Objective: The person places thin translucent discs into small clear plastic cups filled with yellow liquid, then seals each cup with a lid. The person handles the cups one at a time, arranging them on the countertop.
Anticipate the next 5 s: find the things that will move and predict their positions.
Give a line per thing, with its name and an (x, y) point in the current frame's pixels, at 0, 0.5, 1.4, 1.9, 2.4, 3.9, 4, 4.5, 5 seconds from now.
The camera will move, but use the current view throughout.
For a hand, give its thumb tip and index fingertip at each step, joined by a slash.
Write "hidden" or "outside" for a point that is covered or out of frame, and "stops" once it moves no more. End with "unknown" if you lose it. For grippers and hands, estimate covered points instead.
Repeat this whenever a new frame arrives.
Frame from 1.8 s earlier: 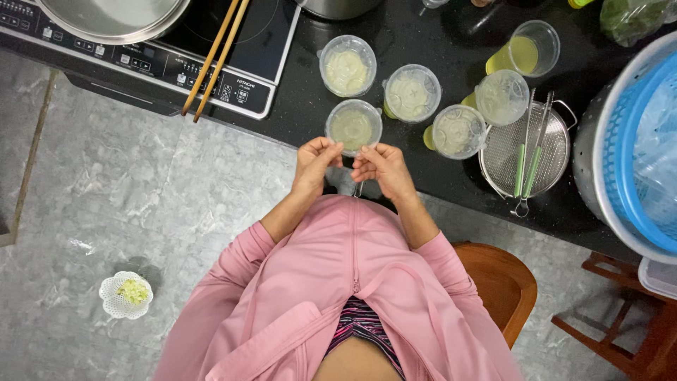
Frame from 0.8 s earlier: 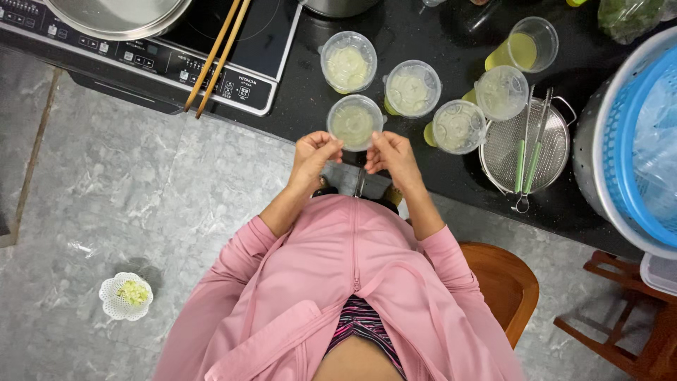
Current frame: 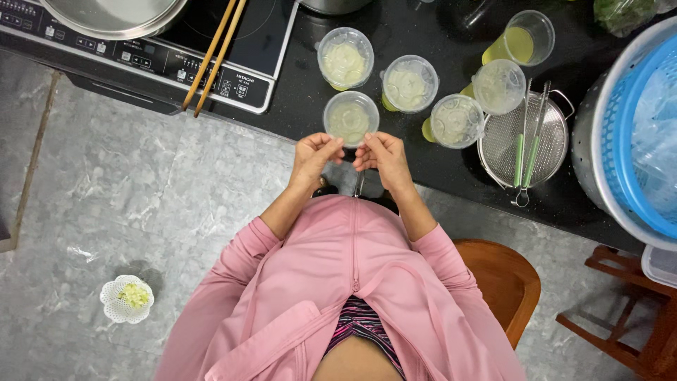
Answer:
left hand: (339, 139)/(339, 146) (336, 138)/(334, 145) (333, 137)/(330, 144) (334, 137)/(332, 143) (338, 142)/(335, 146) (326, 143)/(326, 149) (327, 143)/(328, 148) (345, 160)/(345, 166) (368, 156)/(375, 171)
right hand: (369, 135)/(362, 146) (371, 131)/(365, 151) (370, 133)/(362, 150) (373, 126)/(369, 145) (365, 134)/(357, 148) (368, 135)/(358, 150) (364, 144)/(357, 159) (618, 157)/(618, 155) (577, 165)/(585, 147)

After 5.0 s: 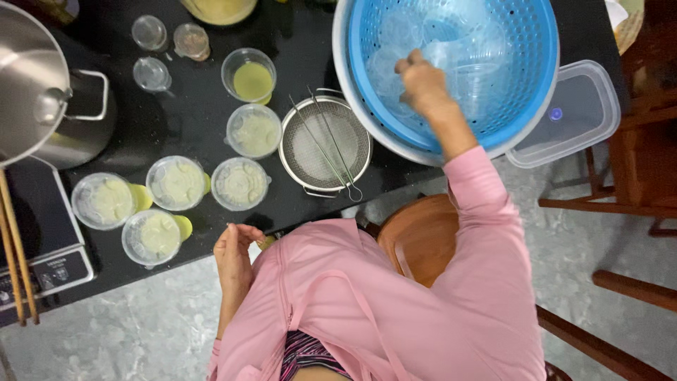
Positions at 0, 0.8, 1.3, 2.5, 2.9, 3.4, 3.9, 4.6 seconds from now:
clear plastic cup of yellow liquid: (250, 77) (250, 77) (250, 77) (269, 80) stops
round translucent plastic lid: hidden hidden outside (271, 75) stops
left hand: (230, 227)/(249, 232) (240, 226)/(255, 230) (238, 227)/(252, 231) (250, 92)/(230, 80) (253, 94)/(243, 84) (254, 90)/(249, 83) (257, 86)/(251, 82) (252, 84)/(251, 87)
right hand: (410, 94)/(403, 75) (382, 68)/(383, 55) outside (282, 60)/(285, 59) (284, 64)/(289, 61) (290, 66)/(291, 66) (288, 72)/(286, 67) (288, 75)/(290, 89)

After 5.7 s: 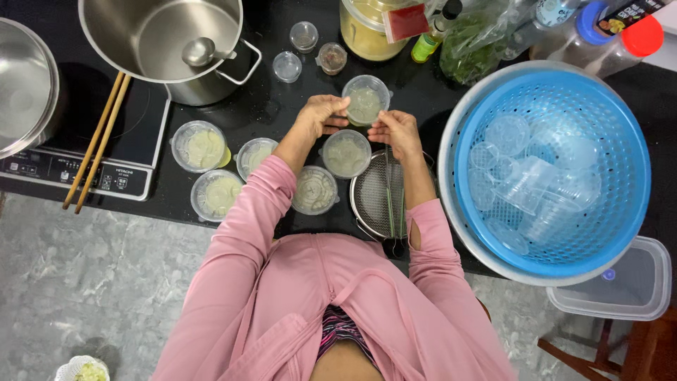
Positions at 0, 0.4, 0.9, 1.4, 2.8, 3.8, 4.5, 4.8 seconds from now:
left hand: (349, 99)/(344, 106) (355, 111)/(348, 115) (350, 99)/(345, 106) (353, 109)/(348, 112) (349, 101)/(344, 109) (348, 105)/(342, 109) (344, 101)/(337, 107) (343, 89)/(339, 95)
right hand: (382, 110)/(379, 119) (384, 106)/(382, 115) (382, 107)/(379, 116) (385, 103)/(384, 107) (384, 99)/(380, 107) (380, 99)/(377, 104) stops

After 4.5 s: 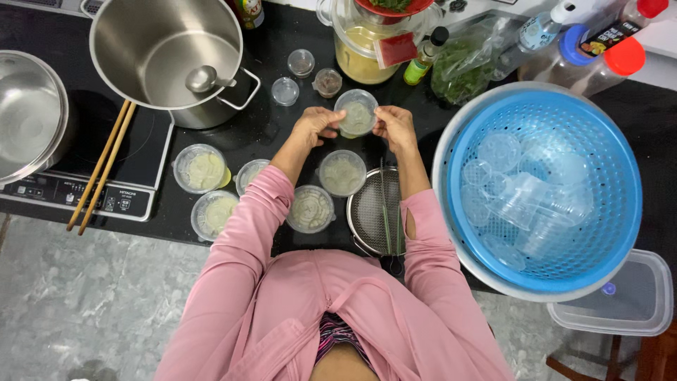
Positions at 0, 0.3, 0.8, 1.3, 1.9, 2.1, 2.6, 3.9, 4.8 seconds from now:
lidded clear plastic cup of yellow liquid: (215, 215) (215, 215) (215, 215) (215, 215) (215, 215) (215, 215) (215, 215) (215, 215) (241, 217)
clear plastic cup of yellow liquid: (355, 114) (355, 118) (356, 122) (355, 123) (360, 128) (361, 127) (363, 125) (303, 122) (308, 144)
round translucent plastic lid: (355, 112) (355, 116) (356, 120) (355, 121) (361, 126) (362, 125) (363, 123) (303, 116) (309, 142)
left hand: (344, 112)/(337, 118) (342, 101)/(339, 106) (355, 94)/(353, 97) (360, 95)/(359, 99) (366, 96)/(361, 102) (365, 97)/(361, 102) (366, 93)/(366, 95) (215, 230)/(192, 222) (266, 236)/(221, 208)
right hand: (378, 108)/(375, 112) (376, 108)/(374, 113) (377, 109)/(375, 113) (375, 109)/(374, 113) (378, 101)/(376, 111) (377, 101)/(374, 111) (379, 94)/(376, 104) (300, 135)/(297, 91) (312, 173)/(301, 119)

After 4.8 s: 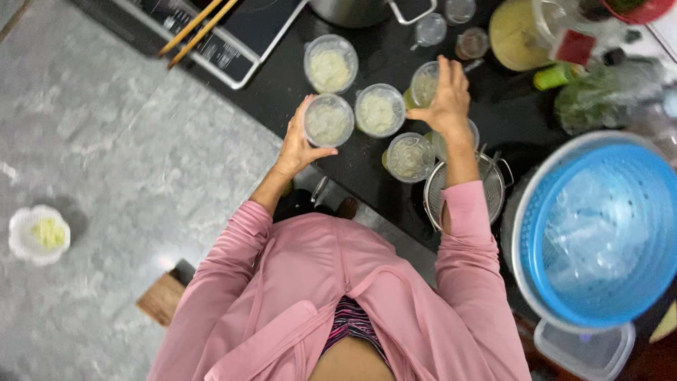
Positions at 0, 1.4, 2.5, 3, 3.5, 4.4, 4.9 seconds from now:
lidded clear plastic cup of yellow liquid: (327, 121) (169, 234) outside outside outside outside outside
clear plastic cup of yellow liquid: (428, 87) (215, 182) outside outside outside outside outside
round translucent plastic lid: (432, 85) (215, 179) outside outside outside outside outside
left hand: (335, 154)/(309, 98) (206, 239)/(141, 225) outside outside outside outside outside
right hand: (409, 117)/(442, 57) (230, 200)/(187, 153) outside outside outside outside outside

